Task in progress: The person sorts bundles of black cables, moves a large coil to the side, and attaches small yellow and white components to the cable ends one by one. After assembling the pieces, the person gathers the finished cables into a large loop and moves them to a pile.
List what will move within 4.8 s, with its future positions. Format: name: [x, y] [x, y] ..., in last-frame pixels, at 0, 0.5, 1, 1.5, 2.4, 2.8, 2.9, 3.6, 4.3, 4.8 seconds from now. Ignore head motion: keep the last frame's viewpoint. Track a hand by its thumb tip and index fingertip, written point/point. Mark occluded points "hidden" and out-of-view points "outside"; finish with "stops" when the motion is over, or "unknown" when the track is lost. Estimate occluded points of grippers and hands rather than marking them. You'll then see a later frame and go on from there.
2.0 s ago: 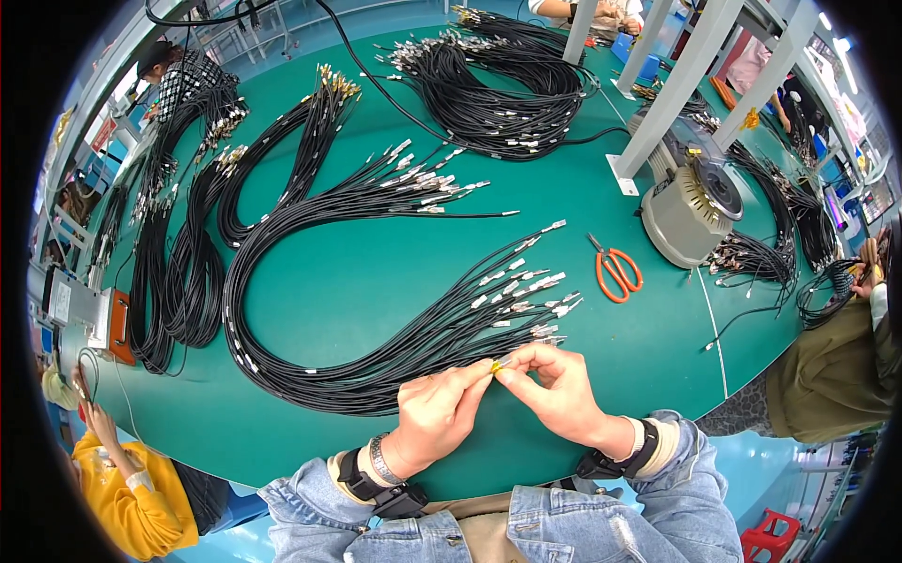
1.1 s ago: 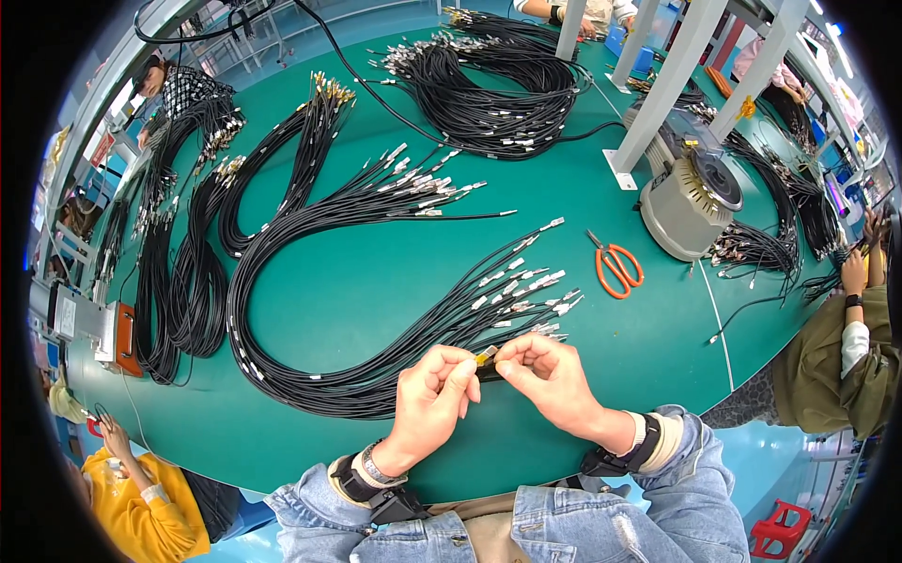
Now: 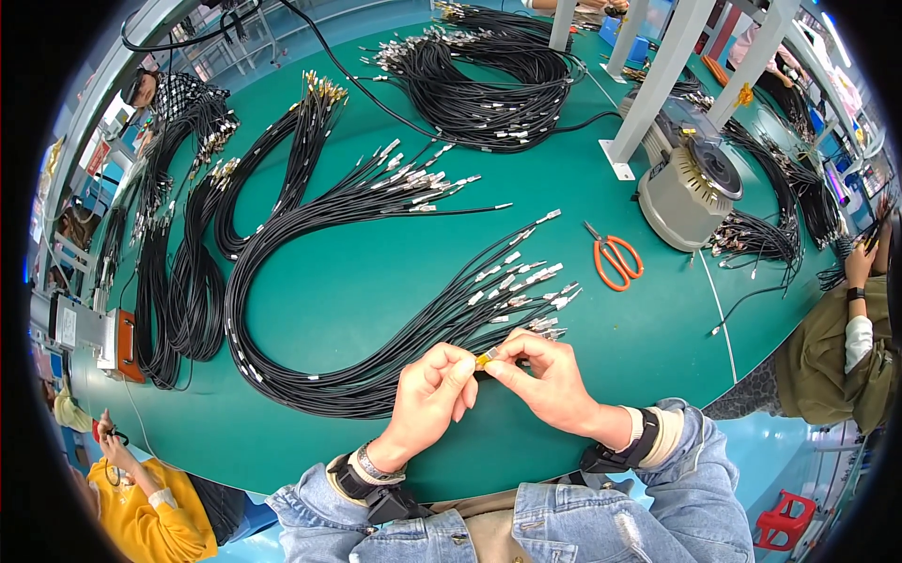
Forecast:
black cable with white connector: [472, 366] [474, 377] [475, 374] [472, 371] [477, 376] [482, 375] [481, 375] [483, 375] [490, 379] [490, 379]
left hand: [467, 361]/[474, 369] [473, 370]/[483, 387] [475, 365]/[482, 385] [475, 366]/[480, 385] [468, 385]/[467, 373] [483, 377]/[482, 371] [483, 377]/[483, 373] [485, 376]/[486, 370] [482, 391]/[485, 387] [470, 376]/[470, 371]
right hand: [491, 370]/[490, 366] [494, 366]/[490, 360] [485, 377]/[485, 363] [498, 362]/[489, 355] [500, 359]/[495, 356] [499, 364]/[497, 365] [499, 365]/[496, 365] [499, 361]/[495, 369] [532, 415]/[531, 408] [530, 350]/[534, 347]

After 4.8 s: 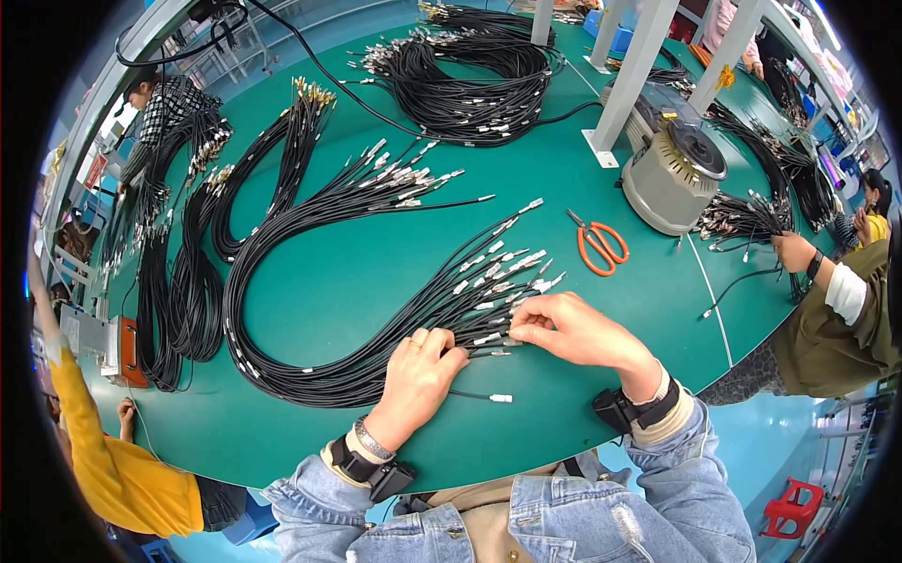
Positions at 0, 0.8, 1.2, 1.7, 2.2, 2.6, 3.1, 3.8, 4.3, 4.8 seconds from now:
black cable with white connector: [478, 355] [465, 338] [463, 333] [463, 333] [469, 340] stops
small yellow tape piece: hidden hidden [687, 172] [607, 245] [485, 344] stops
left hand: [460, 364]/[459, 359] [457, 345]/[452, 343] [461, 337]/[459, 330] [468, 338]/[466, 331] [466, 345]/[462, 343] [467, 346]/[463, 348] [468, 346]/[464, 350] [471, 348]/[467, 342] [465, 350]/[473, 336] [462, 346]/[471, 331]
right hand: [516, 335]/[521, 333] [704, 187]/[697, 189] [695, 173]/[691, 184] [596, 243]/[597, 249] [486, 351]/[487, 353] [483, 346]/[490, 349] unknown

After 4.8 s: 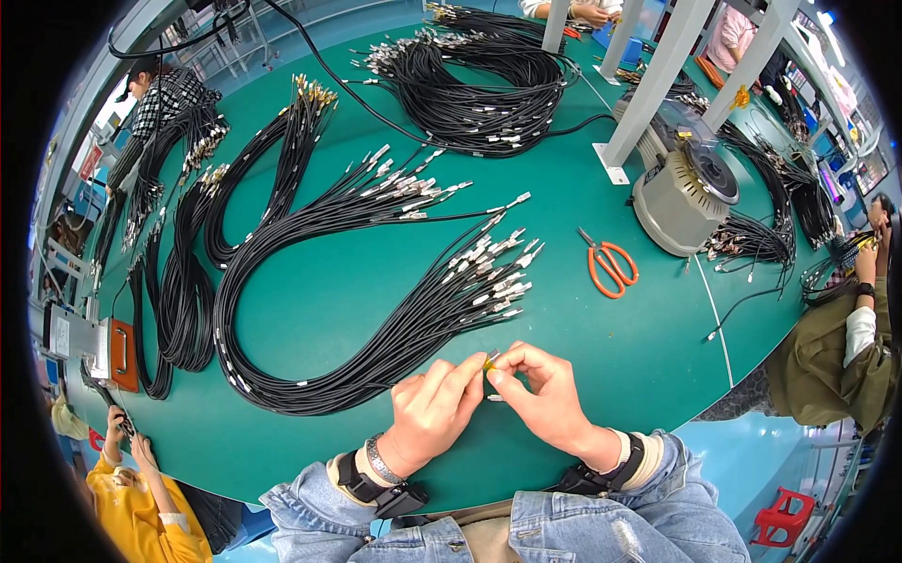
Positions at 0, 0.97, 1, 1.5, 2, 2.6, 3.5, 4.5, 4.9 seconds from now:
black cable with white connector: [478, 369] [471, 369] [470, 369] [473, 369] [472, 376] [476, 375] [484, 390] stops
small yellow tape piece: [489, 363] [486, 360] [486, 361] [486, 364] [485, 369] [489, 369] [502, 389] stops
small yellow tape piece: hidden hidden hidden hidden hidden hidden hidden [714, 184] [536, 296]
left hand: [468, 371]/[478, 358] [472, 370]/[465, 369] [473, 371]/[465, 370] [472, 369]/[466, 371] [470, 371]/[473, 380] [482, 375]/[483, 376] [478, 333]/[478, 322] [491, 341]/[493, 331] [497, 347]/[498, 328]
right hand: [489, 376]/[490, 375] [487, 368]/[482, 365] [487, 368]/[482, 365] [488, 372]/[486, 366] [488, 370]/[487, 362] [497, 367]/[487, 360] [701, 218]/[692, 219] [714, 186]/[707, 187] [529, 333]/[536, 299]

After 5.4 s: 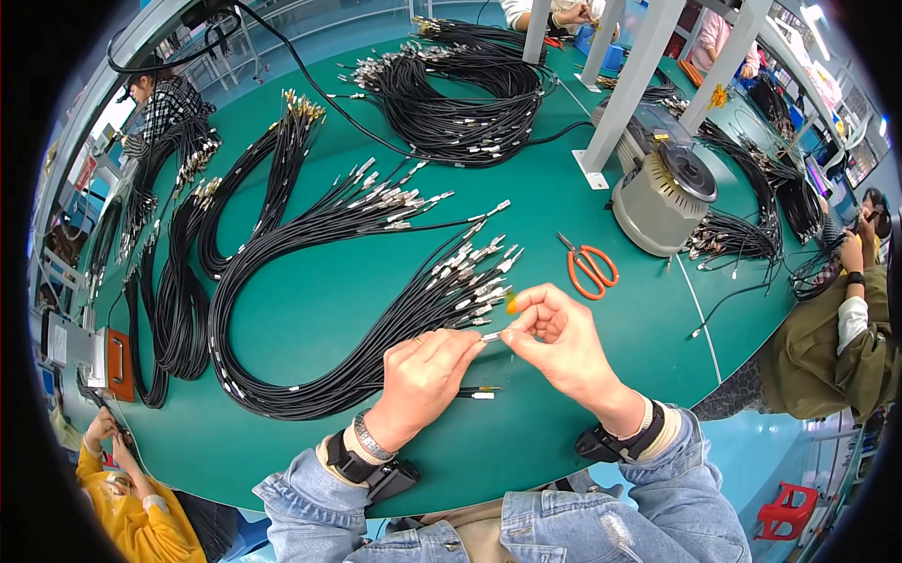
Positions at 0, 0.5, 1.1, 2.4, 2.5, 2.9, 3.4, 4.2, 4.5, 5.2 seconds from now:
small yellow tape piece: [512, 303] [516, 299] [525, 294] [496, 341] [496, 341] [499, 342] [497, 343] [490, 343] stops
left hand: [480, 346]/[477, 333] [470, 348]/[466, 337] [477, 340]/[475, 334] [479, 350]/[477, 346] [479, 350]/[477, 346] [476, 353]/[480, 345] [473, 351]/[486, 334] [476, 348]/[476, 339] [476, 349]/[473, 346] [471, 348]/[481, 362]
right hand: [502, 337]/[510, 309] [508, 333]/[515, 303] [515, 327]/[523, 301] [497, 349]/[503, 353] [498, 349]/[504, 353] [498, 351]/[504, 354] [496, 351]/[497, 347] stops

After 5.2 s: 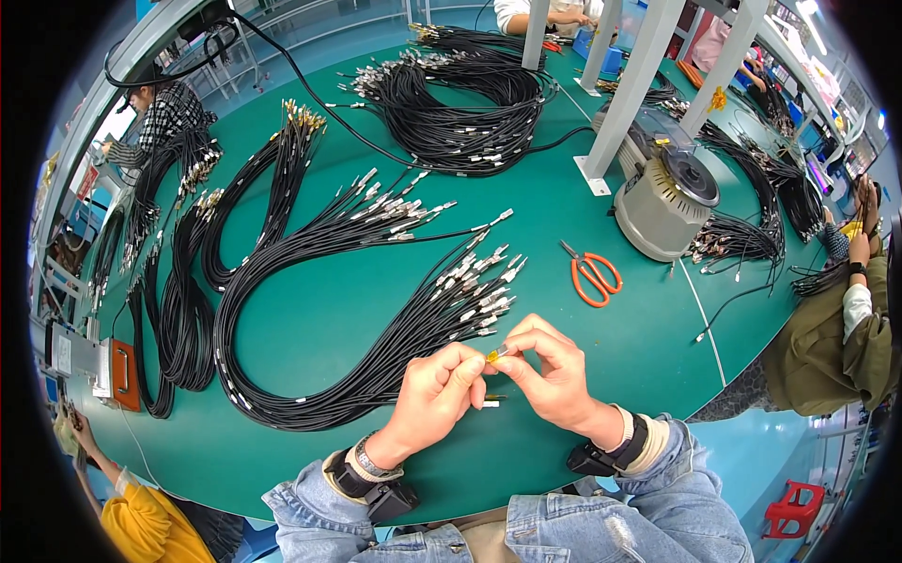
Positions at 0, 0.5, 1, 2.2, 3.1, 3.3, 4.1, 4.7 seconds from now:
black cable with white connector: [479, 363] [478, 366] [475, 369] [490, 357] [491, 362] [486, 361] [495, 372] [501, 371]
small yellow tape piece: [492, 358] [489, 359] [485, 362] [511, 349] [515, 358] [508, 353] [516, 363] [519, 363]
left hand: [477, 359]/[487, 373] [475, 357]/[488, 381] [474, 356]/[486, 385] [472, 374]/[469, 356] [482, 378]/[478, 362] [483, 373]/[471, 360] [499, 378]/[487, 368] [501, 375]/[492, 364]
right hand: [495, 366]/[500, 356] [494, 364]/[497, 354] [494, 358]/[489, 343] [512, 346]/[501, 338] [505, 367]/[500, 356] [514, 351]/[512, 352] [512, 360]/[516, 368] [510, 365]/[515, 373]

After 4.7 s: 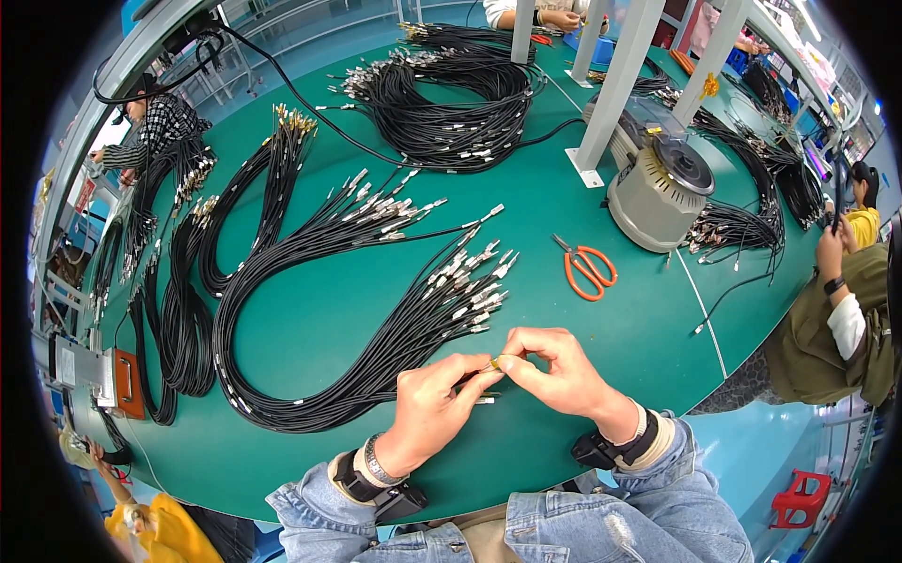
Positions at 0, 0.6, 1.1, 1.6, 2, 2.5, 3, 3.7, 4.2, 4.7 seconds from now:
U-shaped bundle of black cables: [223, 329] [223, 329] [223, 329] [223, 329] [223, 329] [223, 329] [223, 329] [216, 352] [219, 355] [236, 347]
black cable with white connector: [479, 401] [479, 401] [479, 401] [436, 479] [413, 477] [411, 500] [411, 500] [437, 486] [483, 423] [493, 418]
black cable with white connector: [463, 396] [463, 396] [463, 396] [465, 442] [452, 443] [434, 477] [434, 477] [461, 467] [502, 382] [507, 385]
black cable with white connector: [479, 370] [476, 370] [471, 396] [469, 440] [446, 448] [441, 482] [441, 482] [469, 484] [513, 404] [520, 404]
small yellow tape piece: hidden hidden hidden [480, 438] [462, 444] [449, 481] [449, 481] [482, 473] [521, 378] [528, 380]
small yellow tape piece: [496, 362] [491, 364] [485, 394] [488, 439] [460, 449] [454, 485] [454, 485] hidden hidden hidden
left hand: [492, 373]/[483, 362] [494, 375]/[488, 361] [467, 391]/[465, 370] [439, 450]/[442, 438] [443, 443]/[438, 429] [398, 435]/[382, 424] [389, 447]/[377, 438] [325, 435]/[300, 393] [345, 415]/[324, 379] [248, 328]/[225, 314]
right hand: [501, 362]/[506, 370] [499, 365]/[505, 373] [522, 382]/[529, 387] [524, 387]/[527, 383] [491, 368]/[480, 351] [480, 343]/[466, 323] [488, 334]/[469, 316] [477, 332]/[471, 317] [499, 299]/[497, 292] [500, 300]/[501, 292]

